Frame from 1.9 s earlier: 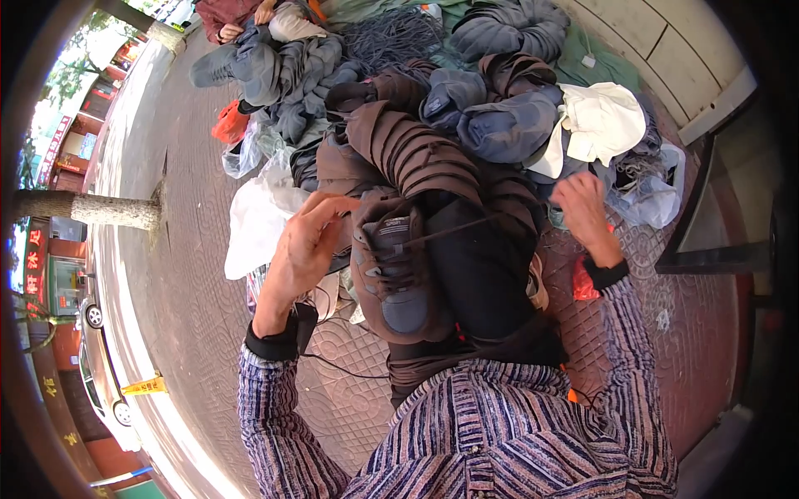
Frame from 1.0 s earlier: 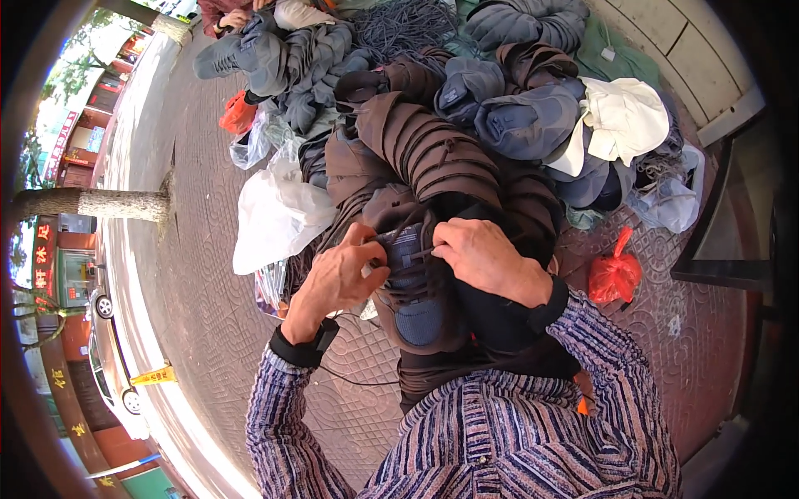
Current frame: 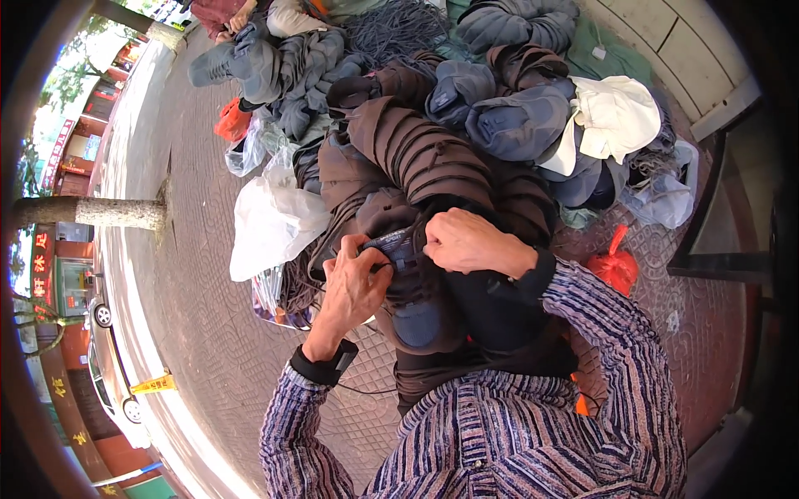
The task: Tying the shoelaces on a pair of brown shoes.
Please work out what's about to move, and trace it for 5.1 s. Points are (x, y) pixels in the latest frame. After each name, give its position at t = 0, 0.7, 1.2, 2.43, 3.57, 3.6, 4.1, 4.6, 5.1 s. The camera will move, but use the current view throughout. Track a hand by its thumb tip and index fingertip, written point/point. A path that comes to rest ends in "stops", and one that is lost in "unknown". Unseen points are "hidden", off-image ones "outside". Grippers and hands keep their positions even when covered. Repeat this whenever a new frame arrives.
brown shoe upper with blue tongue: (406, 274) (404, 274) (404, 274) (403, 289) (407, 282) (410, 281) (388, 317) (401, 314) (414, 304)
brown shoelace: (409, 264) (520, 235) (446, 287) (419, 262) (405, 210) (407, 206) (355, 203) (401, 226) (427, 235)
left hand: (385, 273)/(382, 263) (489, 264)/(489, 250) (477, 326)/(474, 320) (407, 244)/(409, 237) (407, 213)/(396, 216) (411, 208)/(402, 212) (347, 173)/(360, 169) (380, 216)/(413, 218) (424, 229)/(421, 230)
right hand: (431, 250)/(447, 260) (590, 203)/(588, 197) (486, 208)/(477, 198) (438, 244)/(426, 226) (367, 138)/(391, 157) (370, 138)/(395, 157) (339, 169)/(343, 158) (454, 152)/(453, 149) (432, 231)/(441, 231)

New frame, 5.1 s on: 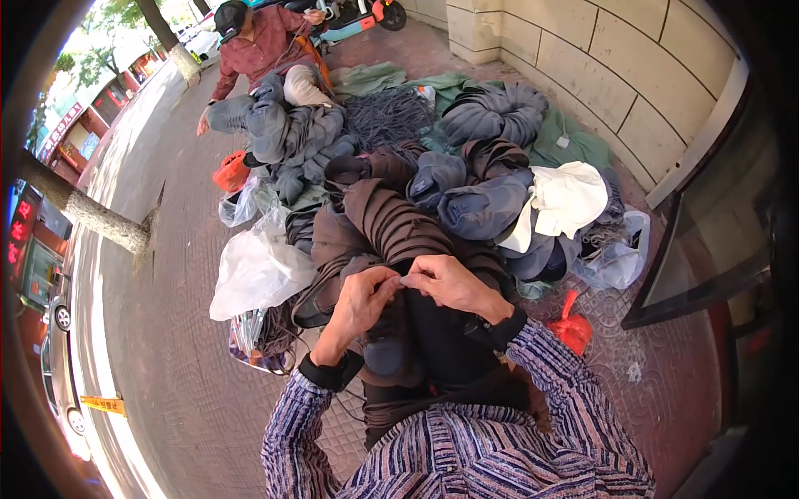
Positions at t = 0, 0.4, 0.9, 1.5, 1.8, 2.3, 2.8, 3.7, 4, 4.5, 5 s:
brown shoe upper with blue tongue: (387, 334) (386, 333) (386, 337) (388, 331) (388, 329) (389, 328) (384, 325) (372, 333) (396, 329) (414, 337) (432, 299)
brown shoelace: (399, 284) (379, 279) (385, 281) (389, 277) (390, 273) (390, 279) hidden hidden hidden hidden hidden
stack of nested brown shoe uppers: (397, 225) (397, 225) (397, 225) (397, 225) (397, 225) (397, 225) (397, 225) (379, 226) (379, 225) (385, 235) (385, 229)
left hand: (398, 279)/(395, 282) (373, 267)/(377, 269) (380, 272)/(385, 276) (391, 280)/(391, 283) (390, 271)/(388, 277) (388, 278)/(391, 284) (382, 302)/(374, 284) (355, 290)/(361, 296) (374, 291)/(371, 295) (388, 292)/(388, 306) (356, 275)/(353, 276)
right hand: (404, 280)/(411, 283) (387, 279)/(378, 262) (389, 288)/(389, 274) (398, 261)/(396, 253) (399, 271)/(397, 262) (395, 281)/(395, 261) (415, 262)/(418, 250) (415, 272)/(421, 228) (402, 265)/(403, 229) (423, 303)/(416, 255) (447, 260)/(418, 237)

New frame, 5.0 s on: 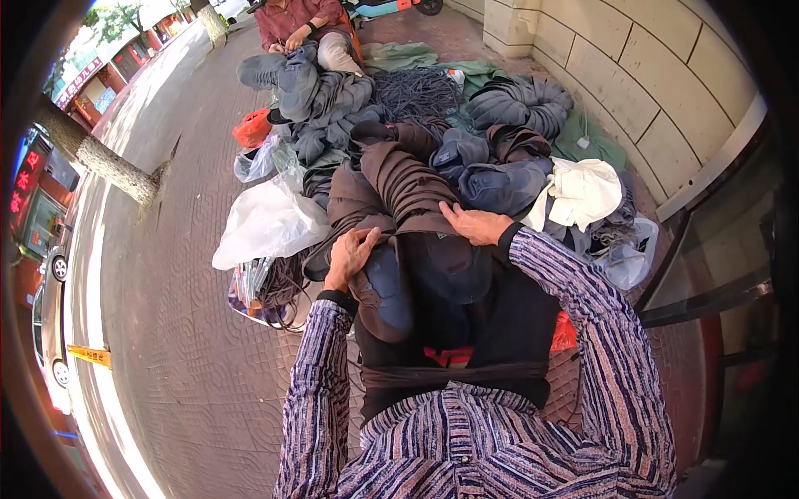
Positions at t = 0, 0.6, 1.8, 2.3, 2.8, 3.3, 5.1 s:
brown shoe upper with blue tongue: (449, 262) (448, 227) hidden hidden hidden hidden hidden
brown shoe upper with blue tongue: (381, 287) (387, 281) (386, 298) (386, 283) (378, 279) (393, 292) (408, 276)
left hand: (376, 229)/(371, 233) (396, 238)/(393, 237) (358, 256)/(359, 252) (417, 246)/(404, 243) (408, 264)/(399, 257) (417, 264)/(412, 259) (312, 242)/(310, 224)
right hand: (466, 229)/(441, 202) (491, 236)/(500, 223) (392, 262)/(401, 259) (434, 230)/(417, 231) (428, 246)/(414, 233) (419, 230)/(410, 223) (542, 269)/(541, 266)

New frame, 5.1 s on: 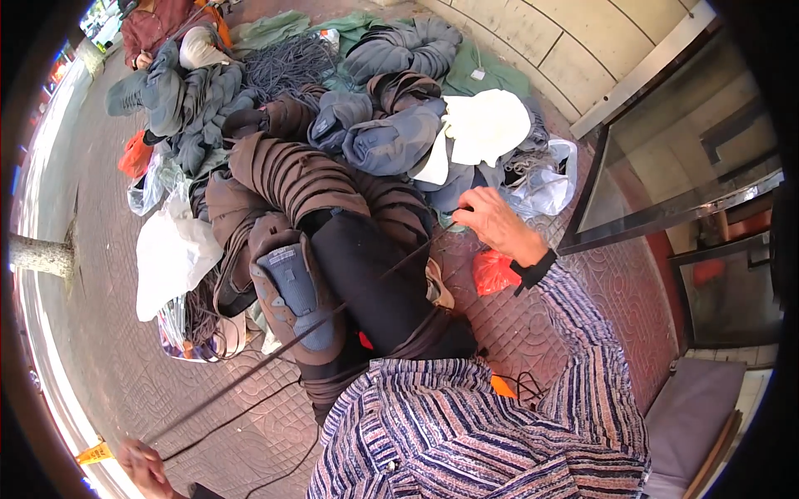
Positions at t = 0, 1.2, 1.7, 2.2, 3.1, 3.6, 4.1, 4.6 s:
brown shoelace: (327, 319) (317, 308) (316, 308) (326, 308) (321, 312) (313, 311) (320, 310) (320, 302)
left hand: (181, 296)/(178, 269) (303, 317)/(306, 312) (305, 319)/(305, 313) (315, 311)/(307, 314) (314, 313)/(302, 318) (314, 314)/(304, 318) (313, 315)/(305, 309) (172, 310)/(164, 298)
right hand: (458, 228)/(456, 224) (333, 308)/(335, 306) (330, 309)/(332, 307) (338, 308)/(339, 306) (335, 314)/(336, 310) (334, 317)/(326, 311) (330, 311)/(324, 295) (464, 295)/(453, 295)

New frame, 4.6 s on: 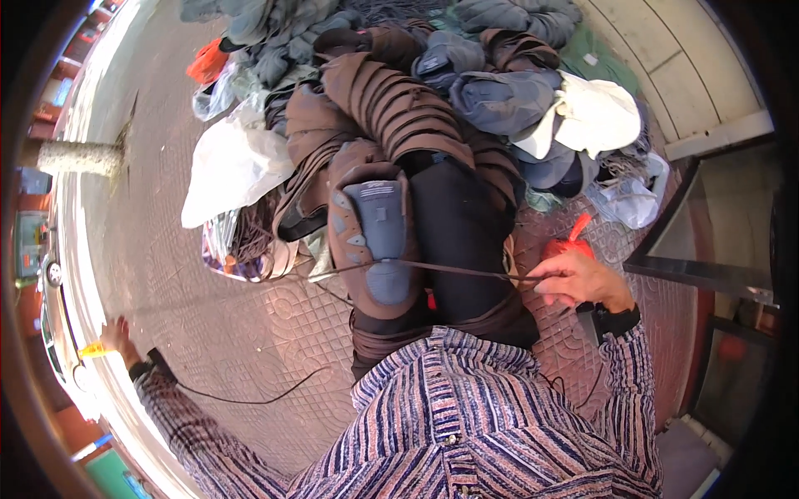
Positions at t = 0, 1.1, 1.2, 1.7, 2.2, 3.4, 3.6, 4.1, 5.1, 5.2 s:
brown shoe upper with blue tongue: (377, 240) (377, 240) (377, 240) (367, 236) (370, 237) (368, 257) (374, 242) (366, 249) stops
brown shoelace: (390, 262) (405, 269) (394, 268) (395, 258) (396, 256) (404, 255) (379, 259) (361, 260) stops
left hand: (211, 245)/(203, 230) (393, 200)/(392, 180) (306, 218)/(317, 199) (380, 260)/(382, 248) (385, 258)/(391, 254) (379, 250)/(379, 238) (349, 235)/(350, 223) (339, 274)/(338, 261) (360, 274)/(353, 276) (361, 273)/(355, 274)
right hand: (540, 286)/(527, 282) (653, 219)/(648, 210) (632, 199)/(621, 195) (414, 268)/(412, 264) (411, 269)/(413, 265) (425, 242)/(418, 230) (377, 242)/(379, 233) (371, 254)/(367, 248) (381, 260)/(364, 260) (379, 260)/(364, 260)

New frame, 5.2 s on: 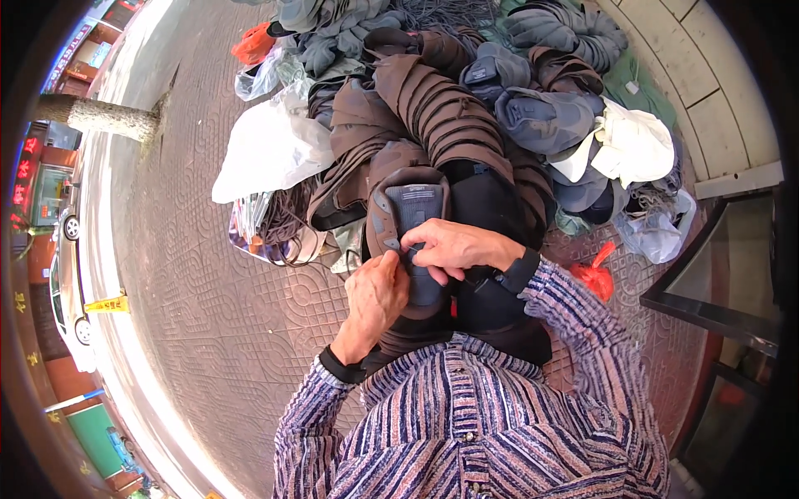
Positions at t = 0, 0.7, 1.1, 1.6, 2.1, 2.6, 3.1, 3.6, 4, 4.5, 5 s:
brown shoelace: (402, 254) (394, 272) (429, 191) (452, 186) (447, 195) (442, 202) (441, 151) (439, 163) (468, 238) (433, 246) (428, 255)
left hand: (400, 267)/(393, 267) (409, 299)/(408, 276) (412, 243)/(409, 223) (448, 189)/(457, 194) (445, 204)/(452, 207) (439, 215)/(450, 207) (435, 307)/(441, 280) (431, 309)/(437, 283) (418, 289)/(432, 271) (399, 227)/(401, 227) (428, 242)/(432, 243)
right hand: (421, 257)/(405, 255) (411, 259)/(413, 250) (450, 148)/(449, 157) (464, 169)/(460, 158) (450, 181)/(441, 188) (444, 188)/(437, 192) (424, 9)/outside (535, 5)/outside unknown

